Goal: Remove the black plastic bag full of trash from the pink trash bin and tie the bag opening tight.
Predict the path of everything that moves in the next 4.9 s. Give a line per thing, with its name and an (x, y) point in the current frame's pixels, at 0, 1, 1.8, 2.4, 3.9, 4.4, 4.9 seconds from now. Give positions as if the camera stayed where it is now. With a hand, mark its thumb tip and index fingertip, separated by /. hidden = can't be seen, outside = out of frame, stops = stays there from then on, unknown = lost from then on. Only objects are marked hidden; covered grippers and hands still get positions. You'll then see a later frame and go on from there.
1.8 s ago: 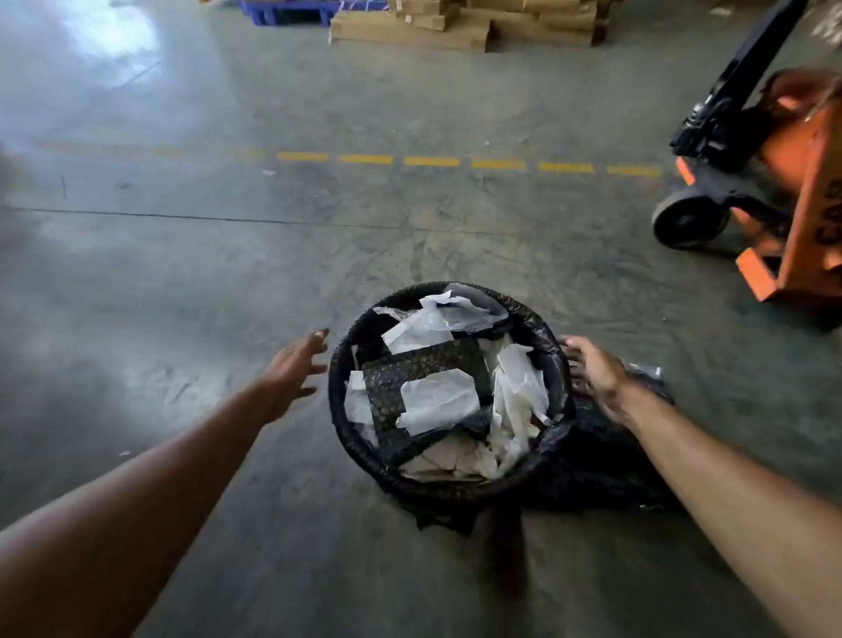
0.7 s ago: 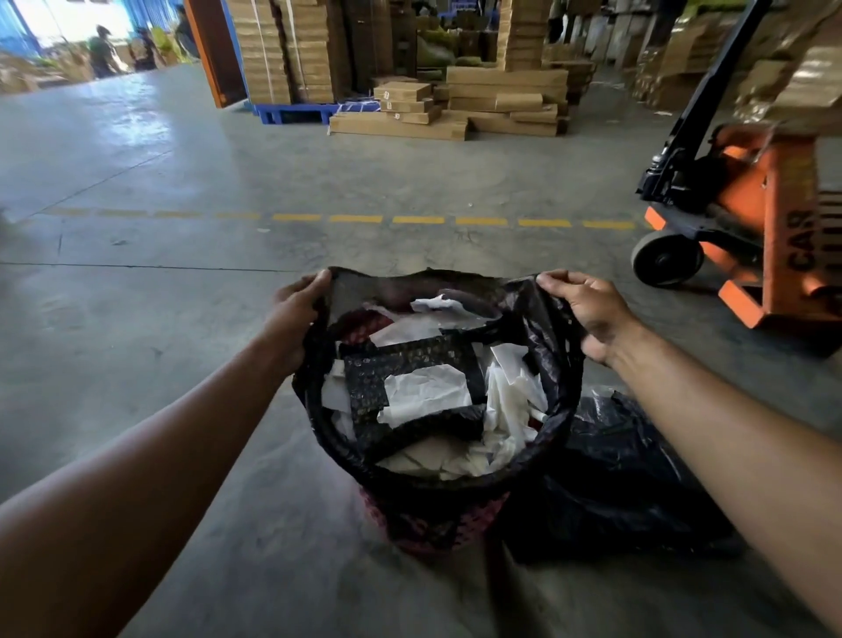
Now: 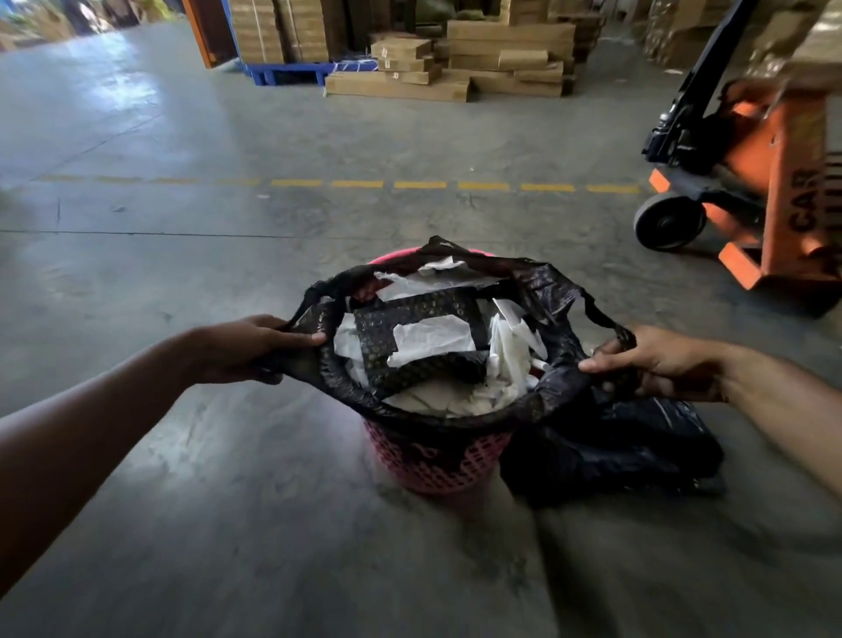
full black trash bag: (441, 349) (455, 338) (446, 348) (430, 359) (444, 358) stops
left hand: (326, 346)/(317, 356) (419, 241)/(424, 195) (444, 244)/(465, 263) (417, 233)/(449, 263) (391, 291)/(375, 321) (443, 286)/(463, 280) (438, 282)/(447, 308)
right hand: (581, 371)/(602, 379) (554, 183)/(550, 227) (474, 259)/(453, 234) (442, 324)/(442, 324) (511, 327)/(513, 326) (489, 277)/(474, 272) (457, 292)/(455, 280)

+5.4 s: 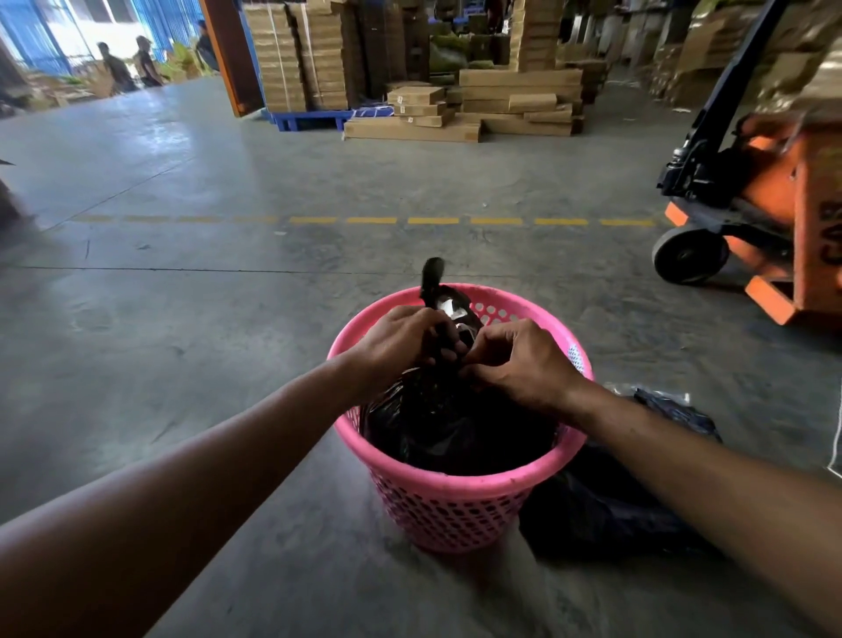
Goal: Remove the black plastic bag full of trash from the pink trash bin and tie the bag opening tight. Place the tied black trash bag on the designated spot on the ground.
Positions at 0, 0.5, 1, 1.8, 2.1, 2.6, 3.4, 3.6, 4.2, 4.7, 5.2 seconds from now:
full black trash bag: (454, 414) (457, 416) (455, 414) (458, 408) (476, 406) (482, 331) outside outside outside outside outside
pink perforated trash bin: (457, 445) (457, 445) (457, 445) (457, 445) (455, 440) (459, 468) (430, 419) stops
left hand: (440, 319)/(455, 342) (441, 347)/(452, 346) (446, 339)/(449, 367) (453, 355)/(460, 335) (439, 363)/(439, 346) (453, 197)/(442, 179) outside outside outside outside outside
right hand: (464, 373)/(470, 371) (474, 369)/(467, 347) (475, 335)/(460, 309) (567, 342)/(584, 316) (568, 360)/(572, 346) (589, 307)/(581, 299) (135, 221)/(153, 259) (41, 372)/(82, 385) outside outside outside

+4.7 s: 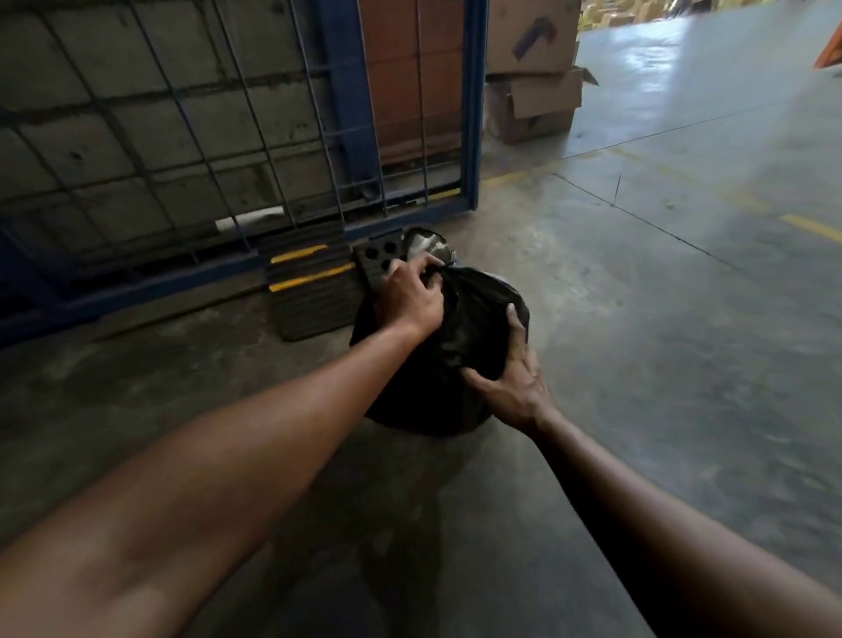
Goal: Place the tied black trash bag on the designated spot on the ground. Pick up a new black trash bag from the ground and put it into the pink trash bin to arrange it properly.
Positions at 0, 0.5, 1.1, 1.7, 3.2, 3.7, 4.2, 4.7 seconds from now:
full black trash bag: (441, 345) (402, 303) (427, 309) hidden hidden hidden hidden hidden
left hand: (438, 275)/(442, 268) (417, 332)/(407, 303) (735, 385)/(745, 363) unknown
right hand: (467, 371)/(515, 305) (414, 355)/(424, 309) (758, 389)/(747, 375) unknown

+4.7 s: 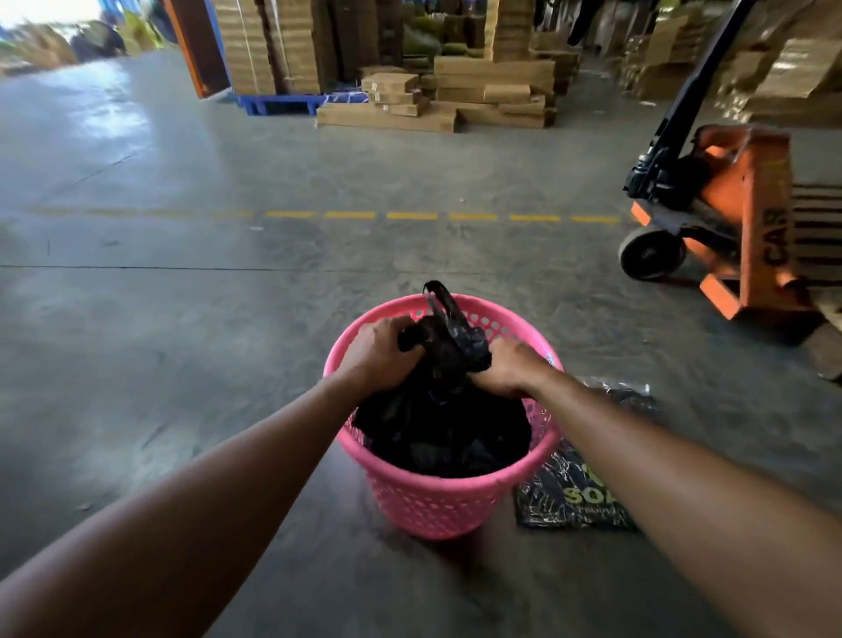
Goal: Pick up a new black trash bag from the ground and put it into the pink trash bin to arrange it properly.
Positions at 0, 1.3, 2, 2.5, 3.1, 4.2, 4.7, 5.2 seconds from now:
pink perforated trash bin: (442, 428) (442, 428) (442, 428) (442, 428) (442, 428) (436, 472) (434, 476) (434, 483)
empty black plastic bag: (443, 401) (456, 397) (453, 400) (452, 454) (447, 405) (442, 435) (446, 443) (443, 447)
left hand: (422, 344)/(418, 341) (396, 278)/(407, 218) (303, 374)/(338, 343) (317, 536)/(300, 400) (320, 366)/(335, 360) (353, 317)/(344, 332) (347, 352)/(351, 364) (328, 374)/(341, 389)
right hand: (463, 375)/(479, 375) (574, 272)/(585, 255) (623, 369)/(615, 366) (606, 496)/(616, 417) (566, 355)/(570, 367) (501, 306)/(535, 334) unknown

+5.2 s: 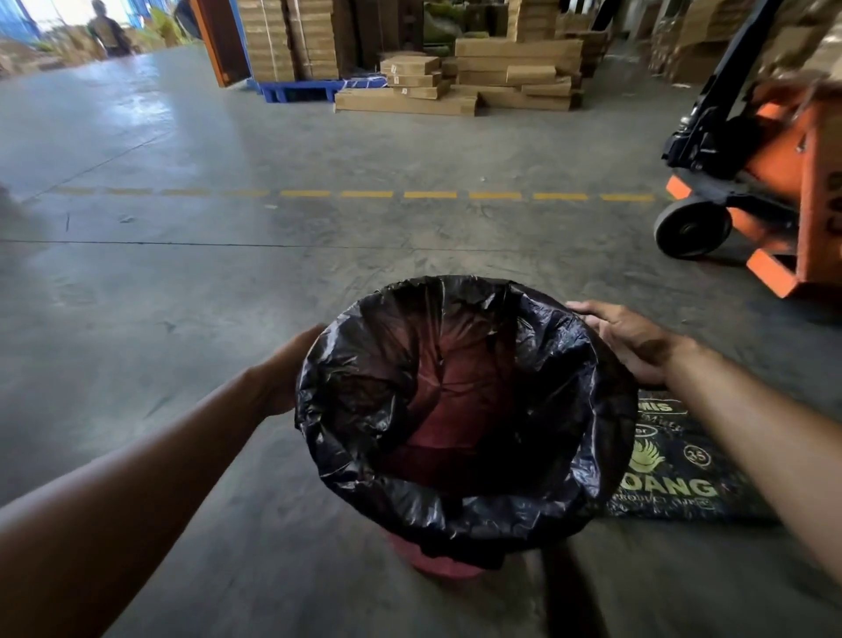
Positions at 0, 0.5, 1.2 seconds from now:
pink perforated trash bin: (454, 447) (456, 482) (495, 396)
empty black plastic bag: (463, 414) (463, 412) (468, 365)
left hand: (335, 330)/(351, 351) (310, 346)/(331, 350) (351, 359)/(374, 365)
right hand: (562, 309)/(549, 323) (625, 384)/(596, 375) (586, 356)/(573, 383)

